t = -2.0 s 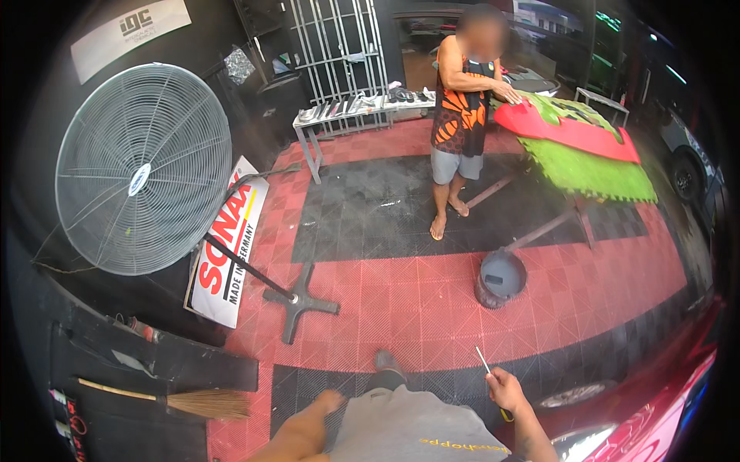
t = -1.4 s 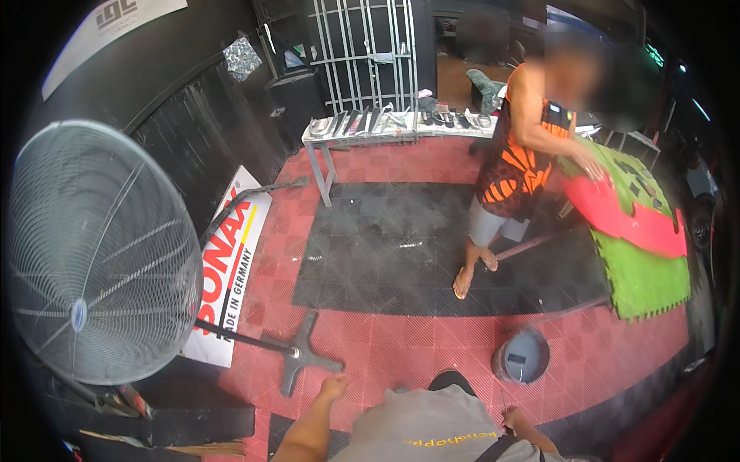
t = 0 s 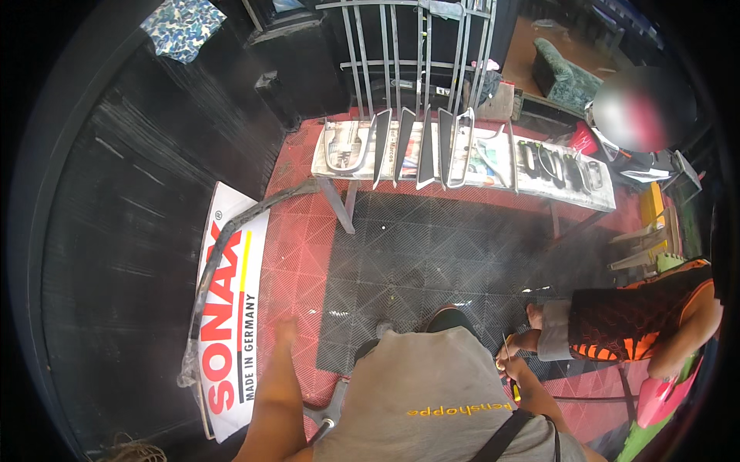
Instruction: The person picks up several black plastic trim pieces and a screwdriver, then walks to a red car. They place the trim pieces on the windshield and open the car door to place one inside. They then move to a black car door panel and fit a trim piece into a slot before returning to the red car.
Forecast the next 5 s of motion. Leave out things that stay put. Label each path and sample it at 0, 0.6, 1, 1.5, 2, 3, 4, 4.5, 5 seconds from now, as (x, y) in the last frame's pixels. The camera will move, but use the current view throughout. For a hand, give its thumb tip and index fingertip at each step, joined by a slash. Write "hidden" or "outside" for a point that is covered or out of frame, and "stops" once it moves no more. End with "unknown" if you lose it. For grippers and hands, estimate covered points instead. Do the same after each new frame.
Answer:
screwdriver with yellow and black handle: (511, 372) (480, 277) (461, 224) (444, 214) (440, 209) (435, 203) (452, 296) (332, 394) (334, 413)
black tapered trim piece with silver edge: (380, 144) (380, 144) (380, 144) (389, 135) (390, 136) (382, 116) (456, 105) (507, 270) (521, 362)
black tapered trim piece with silver edge: (404, 142) (404, 142) (404, 142) (404, 142) (408, 139) (393, 123) (461, 117) (497, 285) (508, 370)
long black pointed trim piece with silver edge: (427, 150) (427, 150) (427, 150) (427, 150) (429, 146) (426, 147) (461, 188) (399, 389) (376, 410)
long black tapered trim piece with silver edge: (445, 144) (445, 144) (445, 144) (445, 144) (445, 139) (446, 136) (498, 195) (410, 416) (372, 431)
left hand: (296, 317)/(295, 318) (351, 217)/(347, 225) (386, 191)/(389, 208) (402, 179)/(404, 189) (400, 181)/(404, 188) (379, 155)/(382, 163) (417, 148)/(416, 160) (451, 241)/(442, 243) (493, 329)/(491, 325)
right hand: (499, 361)/(499, 364) (469, 273)/(473, 278) (451, 211)/(459, 217) (435, 197)/(443, 204) (430, 188)/(442, 198) (427, 182)/(432, 190) (433, 275)/(439, 278) (347, 384)/(345, 387) (354, 399)/(351, 401)

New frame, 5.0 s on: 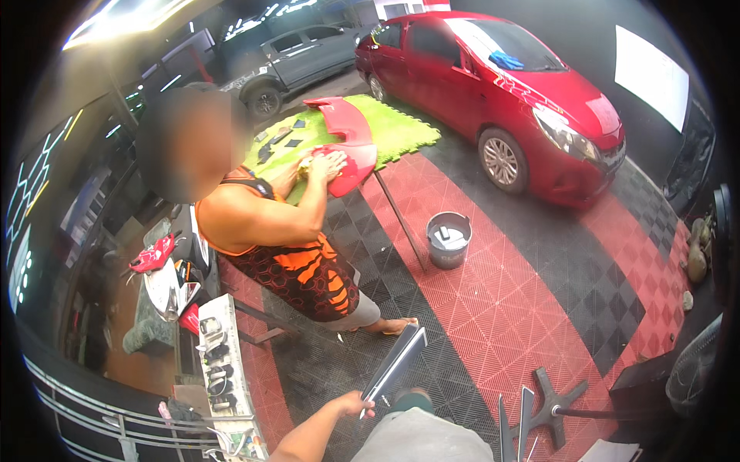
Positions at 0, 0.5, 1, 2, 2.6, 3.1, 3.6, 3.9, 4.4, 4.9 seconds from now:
screwdriver with yellow and black handle: (531, 452) (565, 384) (583, 239) (473, 103) (408, 78) (373, 75) (354, 73) (344, 66) (332, 66) (330, 67)
black tapered trim piece with silver edge: (387, 362) (465, 272) (472, 192) (399, 109) (354, 84) (335, 76) (312, 82) (300, 104) (295, 103) (298, 92)
black tapered trim piece with silver edge: (401, 364) (473, 278) (484, 194) (408, 109) (356, 85) (336, 76) (315, 83) (303, 105) (300, 104) (300, 93)
long black pointed trim piece with silver edge: (505, 431) (542, 356) (549, 229) (446, 106) (385, 84) (354, 81) (339, 77) (331, 69) (322, 69) (324, 68)
long black tapered trim piece with silver edge: (525, 422) (558, 343) (556, 213) (445, 102) (385, 83) (354, 80) (342, 76) (335, 68) (327, 67) (328, 67)
left hand: (373, 404)/(372, 405) (447, 299)/(446, 302) (474, 207)/(475, 217) (424, 110)/(426, 114) (378, 81)/(379, 83) (350, 75)/(351, 75) (327, 80)/(328, 82) (314, 95)/(314, 99) (305, 98)/(306, 100) (303, 89)/(305, 90)
right hand: (507, 449)/(511, 449) (550, 387)/(553, 385) (573, 245)/(577, 243) (469, 107)/(473, 106) (404, 80)/(407, 81) (368, 77)/(369, 78) (350, 74)/(352, 75) (341, 67)/(342, 67) (328, 68)/(330, 68) (327, 68)/(329, 68)

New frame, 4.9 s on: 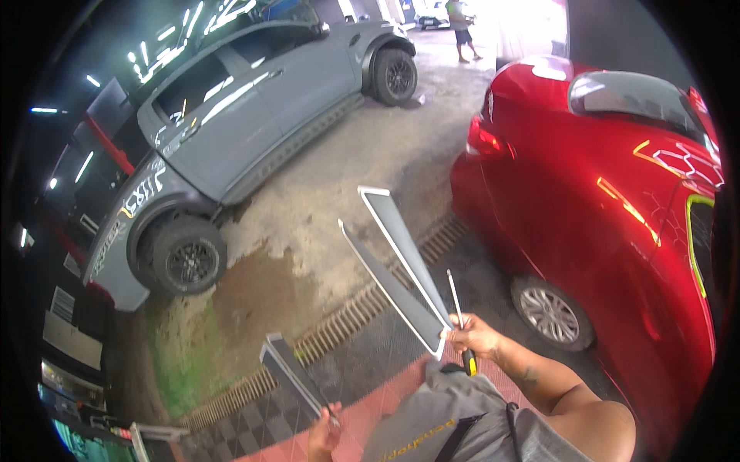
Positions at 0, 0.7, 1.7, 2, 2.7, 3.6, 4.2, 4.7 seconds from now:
screwdriver with yellow and black handle: (460, 323) (394, 165) (436, 109) (467, 115) (495, 86) hidden hidden hidden
black tapered trim piece with silver edge: (289, 382) (264, 235) (347, 121) (391, 80) (428, 61) (437, 38) (421, 31) (406, 32)
black tapered trim piece with silver edge: (298, 374) (275, 233) (356, 121) (400, 81) (434, 61) (442, 38) (424, 30) (409, 32)
long black pointed trim piece with silver edge: (397, 291) (357, 128) (415, 99) (454, 111) (486, 83) (480, 54) (457, 44) (441, 40)
long black tapered trim piece with silver edge: (402, 248) (330, 163) (417, 95) (460, 106) (493, 78) (484, 51) (460, 41) (443, 38)
left hand: (322, 410)/(330, 409) (280, 256)/(284, 259) (353, 132)/(355, 136) (393, 91)/(395, 96) (431, 67)/(434, 71) (443, 42)/(446, 45) (428, 34)/(431, 36) (415, 33)/(416, 35)
right hand: (441, 335)/(452, 334) (396, 167)/(391, 152) (427, 109)/(430, 112) (456, 115)/(461, 119) (489, 86)/(489, 88) (481, 55)/(482, 56) (462, 42)/(463, 43) (444, 39)/(445, 40)

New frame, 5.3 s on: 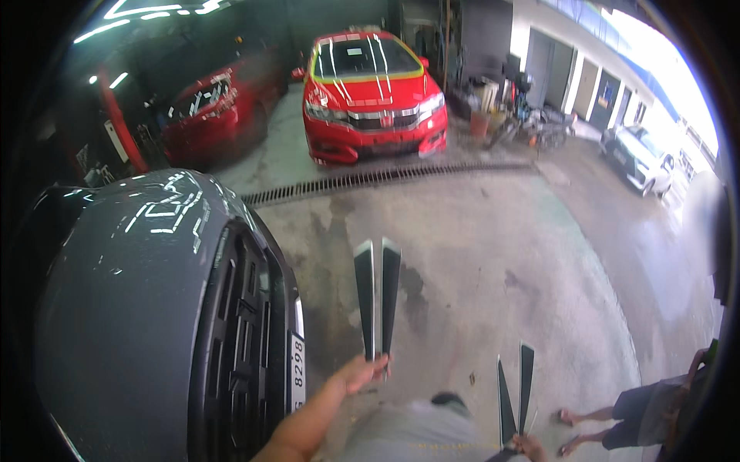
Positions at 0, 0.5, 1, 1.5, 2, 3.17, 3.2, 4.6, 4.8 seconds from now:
screwdriver with yellow and black handle: (531, 433) (497, 305) (433, 194) (382, 150) (342, 115) (331, 73) stops
black tapered trim piece with silver edge: (367, 298) (337, 221) (302, 178) (284, 145) (269, 133) (263, 106) (264, 106) (270, 94) (270, 94)
black tapered trim piece with silver edge: (388, 297) (354, 217) (316, 174) (292, 145) (275, 132) (268, 106) (269, 106) (274, 95) (274, 95)
long black pointed trim piece with silver edge: (505, 404) (463, 280) (403, 182) (361, 143) (331, 108) (326, 69) stops
long black tapered trim piece with silver edge: (525, 387) (476, 270) (413, 170) (371, 133) (337, 98) (328, 60) (329, 60) stops
left hand: (385, 359)/(391, 362) (358, 257)/(362, 262) (323, 198)/(325, 203) (299, 159)/(300, 163) (282, 143)/(284, 146) (270, 114)/(271, 118) (270, 113)/(271, 118) (272, 100)/(272, 105) (272, 101)/(272, 106)
right hand: (514, 437)/(516, 439) (484, 307)/(487, 307) (425, 197)/(427, 198) (376, 153)/(378, 152) (337, 114)/(338, 115) (329, 72)/(330, 73) stops

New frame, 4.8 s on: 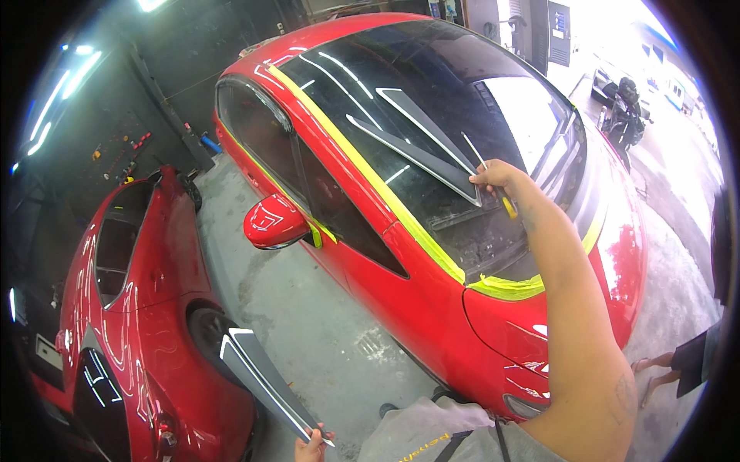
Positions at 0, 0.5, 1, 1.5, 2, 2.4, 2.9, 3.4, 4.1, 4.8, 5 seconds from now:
screwdriver with yellow and black handle: (489, 176) (492, 175) (509, 174) (510, 178) (541, 171) (588, 216) (565, 232) (576, 235) (520, 343) (545, 261) (545, 258)
black tapered trim piece with silver edge: (258, 387) (263, 390) (264, 387) (266, 383) (264, 383) (270, 365) (281, 347) (276, 337) (472, 237) (507, 197) (504, 196)
black tapered trim piece with silver edge: (272, 379) (277, 382) (280, 380) (281, 376) (277, 378) (285, 360) (295, 341) (289, 334) (503, 245) (531, 215) (530, 212)
long black tapered trim piece with silver edge: (425, 127) (428, 129) (444, 137) (447, 140) (476, 135) (559, 180) (551, 195) (556, 200) stops
left hand: (316, 429)/(327, 433) (321, 433)/(329, 432) (323, 430)/(331, 431) (324, 428)/(331, 426) (323, 429)/(331, 428) (326, 416)/(332, 419) (323, 402)/(328, 402) (323, 401)/(328, 401) (484, 350)/(485, 351) (511, 243)/(519, 257) (506, 241)/(512, 253)
right hand: (470, 179)/(477, 180) (472, 182)/(479, 180) (495, 190)/(504, 187) (499, 196)/(504, 189) (532, 180)/(536, 175) (574, 224)/(582, 225) (547, 239)/(557, 239) (562, 239)/(569, 245) (491, 341)/(492, 329) (531, 243)/(533, 246) (527, 245)/(533, 244)

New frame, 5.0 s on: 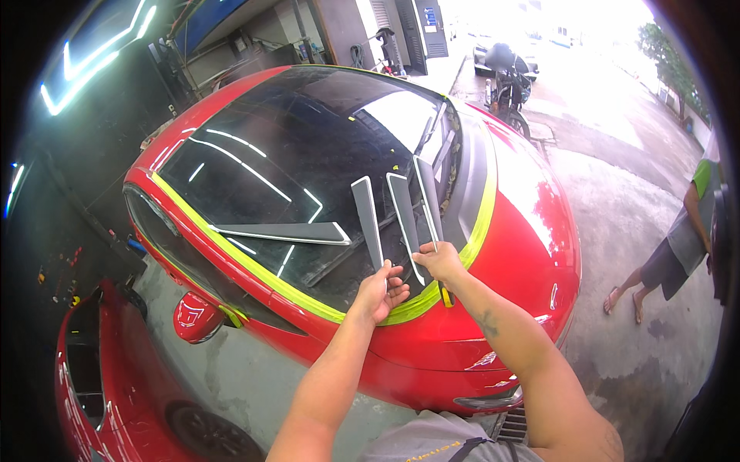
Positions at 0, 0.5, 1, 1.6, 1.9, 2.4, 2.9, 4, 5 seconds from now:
screwdriver with yellow and black handle: (438, 260) (433, 256) (427, 251) (417, 262) (411, 267) (428, 298) (481, 409) (498, 407) (441, 421)
black tapered trim piece with silver edge: (369, 222) (391, 225) (392, 225) (393, 228) (392, 228) (393, 238) stops
long black pointed trim piece with silver edge: (287, 232) (287, 232) (287, 232) (287, 232) (287, 232) (287, 232) (288, 232) (263, 330) (303, 367)
left hand: (386, 264)/(399, 271) (389, 263)/(390, 269) (403, 271)/(398, 271) (400, 280)/(380, 265) (400, 285)/(384, 263) (309, 255)/(302, 237) (275, 241)/(279, 221) (270, 354)/(292, 327) (317, 399)/(331, 368)
right hand: (413, 257)/(422, 252) (410, 270)/(423, 247) (415, 276)/(425, 247) (411, 275)/(411, 261) (401, 283)/(405, 263) (412, 312)/(421, 286) (458, 410)/(473, 390) (475, 410)/(483, 389) (408, 429)/(417, 407)

